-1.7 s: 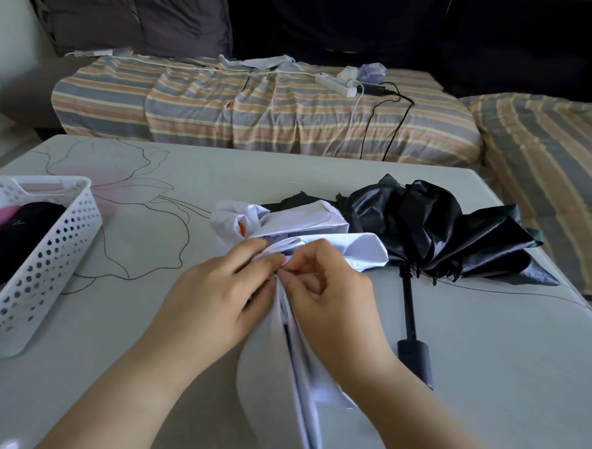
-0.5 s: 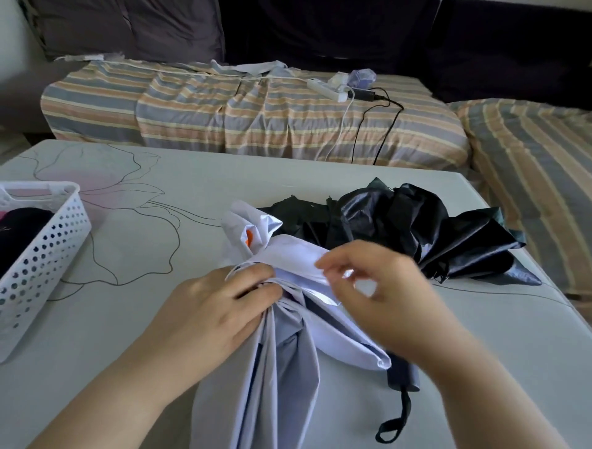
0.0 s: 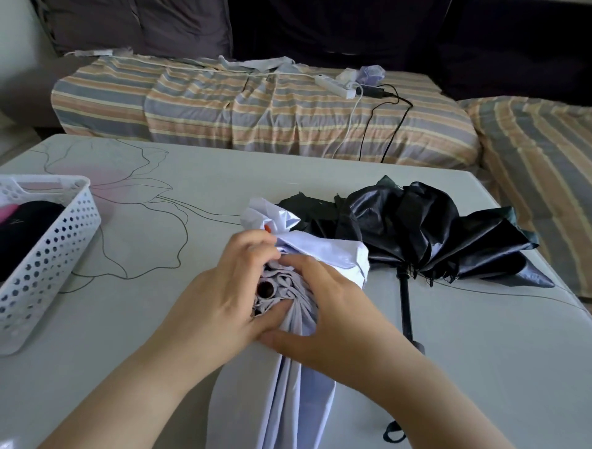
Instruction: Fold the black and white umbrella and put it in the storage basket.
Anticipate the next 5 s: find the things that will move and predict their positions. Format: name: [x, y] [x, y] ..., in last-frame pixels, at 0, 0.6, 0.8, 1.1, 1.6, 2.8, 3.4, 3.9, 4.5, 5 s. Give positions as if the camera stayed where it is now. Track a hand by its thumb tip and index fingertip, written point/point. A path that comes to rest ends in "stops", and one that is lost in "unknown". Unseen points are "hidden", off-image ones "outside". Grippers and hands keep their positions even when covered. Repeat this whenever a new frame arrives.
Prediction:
white umbrella with black stripe: [287, 301] [288, 288] [294, 281] [285, 303] [295, 296] [341, 244] [355, 255] [338, 262] [345, 271] [343, 272]
left hand: [289, 301]/[279, 251] [245, 281]/[253, 258] [280, 302]/[277, 256] [298, 322]/[304, 279] [315, 328]/[297, 245] [353, 294]/[338, 312] [365, 332]/[337, 337] [345, 282]/[349, 316] [361, 303]/[352, 338] [349, 291]/[342, 352]
right hand: [258, 329]/[269, 258] [305, 279]/[316, 278] [307, 275]/[318, 280] [279, 316]/[292, 298] [296, 270]/[321, 271] [356, 220]/[356, 196] [369, 226]/[369, 219] [354, 234]/[377, 190] [358, 224]/[390, 205] [355, 223]/[363, 203]

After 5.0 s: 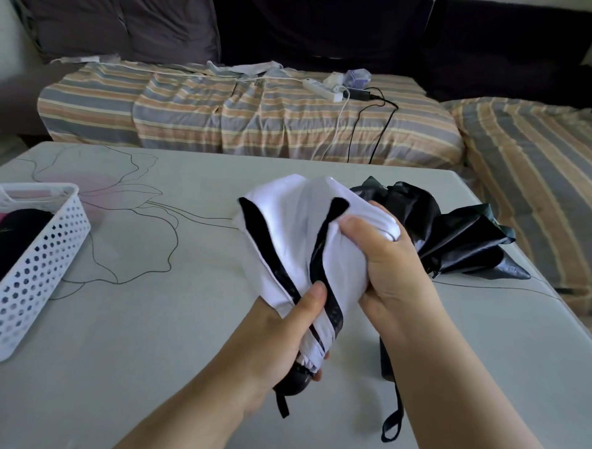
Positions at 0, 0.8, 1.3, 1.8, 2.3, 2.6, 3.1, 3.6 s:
white umbrella with black stripe: [324, 268] [319, 266] [323, 267] [314, 259] [289, 272] [290, 279] [270, 296] [284, 300]
left hand: [328, 285]/[324, 343] [324, 282]/[319, 323] [336, 296]/[332, 352] [358, 296]/[329, 334] [270, 249]/[283, 232] [280, 264]/[294, 234] [252, 243]/[256, 225] [211, 220]/[211, 243]
right hand: [334, 221]/[344, 203] [314, 228]/[346, 213] [326, 239]/[351, 193] [311, 230]/[361, 187] [287, 239]/[326, 204] [293, 243]/[301, 225] [277, 262]/[269, 240] [293, 270]/[277, 254]

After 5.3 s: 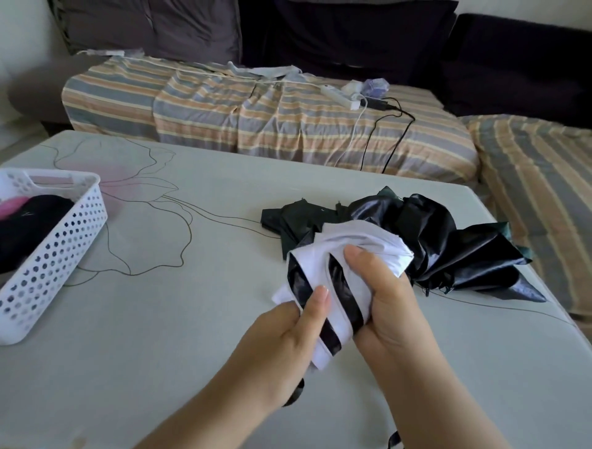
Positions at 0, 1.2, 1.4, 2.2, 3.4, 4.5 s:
white umbrella with black stripe: [338, 287] [336, 318] [331, 305] [311, 313] [331, 357] [305, 301]
left hand: [327, 285]/[322, 331] [343, 305]/[291, 385] [379, 350]/[362, 363] [318, 316]/[290, 357] [346, 362]/[300, 395] [302, 330]/[266, 338]
right hand: [340, 255]/[325, 241] [354, 251]/[398, 282] [348, 255]/[395, 277] [359, 270]/[338, 254] [340, 292]/[348, 306] [386, 228]/[394, 265]

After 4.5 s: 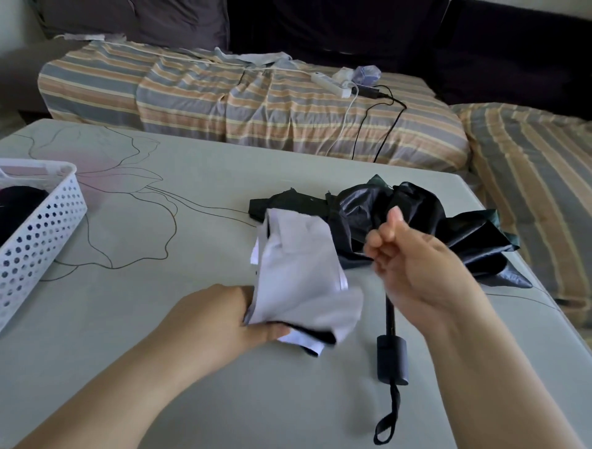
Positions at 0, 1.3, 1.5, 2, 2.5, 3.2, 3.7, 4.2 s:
white umbrella with black stripe: [291, 292] [315, 332] [292, 288] [250, 242] [297, 270] [323, 262] [337, 270] [333, 274]
left hand: [288, 321]/[251, 329] [315, 334]/[251, 362] [290, 288]/[238, 329] [234, 228]/[220, 300] [301, 271]/[263, 323] [331, 285]/[285, 348] [330, 308]/[313, 343] [336, 308]/[334, 307]
right hand: [372, 215]/[380, 252] [304, 271]/[345, 271] [387, 224]/[386, 240] [338, 263]/[323, 281] [344, 217]/[328, 273] [327, 238]/[327, 237] [344, 234]/[358, 227] [329, 236]/[343, 216]

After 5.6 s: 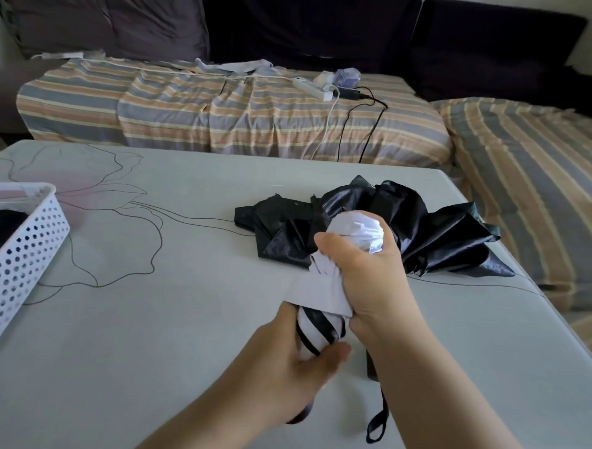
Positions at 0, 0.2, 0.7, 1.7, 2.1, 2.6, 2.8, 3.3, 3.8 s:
white umbrella with black stripe: [328, 296] [323, 310] [311, 321] [284, 301] [285, 294] [268, 300] [271, 309] [269, 320] [261, 343]
left hand: [346, 329]/[323, 311] [338, 307]/[346, 316] [278, 268]/[277, 299] [282, 252]/[301, 309] [272, 253]/[293, 269] [276, 275]/[259, 319] [284, 305]/[252, 310] [285, 338]/[265, 311] [265, 359]/[245, 352]
right hand: [314, 238]/[334, 217] [303, 248]/[312, 238] [286, 255]/[301, 236] [302, 225]/[304, 226] [295, 232]/[283, 233] [285, 255]/[307, 213] [282, 287]/[290, 273] [278, 305]/[284, 300] [284, 297]/[282, 296]

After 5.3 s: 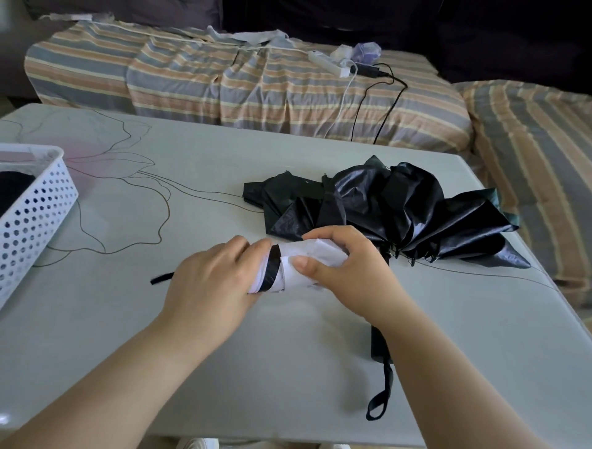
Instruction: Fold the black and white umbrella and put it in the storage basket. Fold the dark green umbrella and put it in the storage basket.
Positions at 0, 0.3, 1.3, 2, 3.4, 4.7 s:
white umbrella with black stripe: [273, 268] [221, 283] outside hidden outside outside
dark green umbrella with black lining: [387, 215] [387, 215] [387, 215] [387, 215] [282, 190] [296, 191]
left hand: [237, 291]/[261, 252] [227, 309]/[235, 275] outside [292, 263]/[298, 255] [276, 258]/[269, 282] [255, 232]/[268, 252]
right hand: [295, 257]/[303, 236] [262, 255]/[264, 238] [101, 299]/[100, 274] [379, 275]/[392, 266] [275, 188]/[315, 202] [341, 201]/[372, 200]

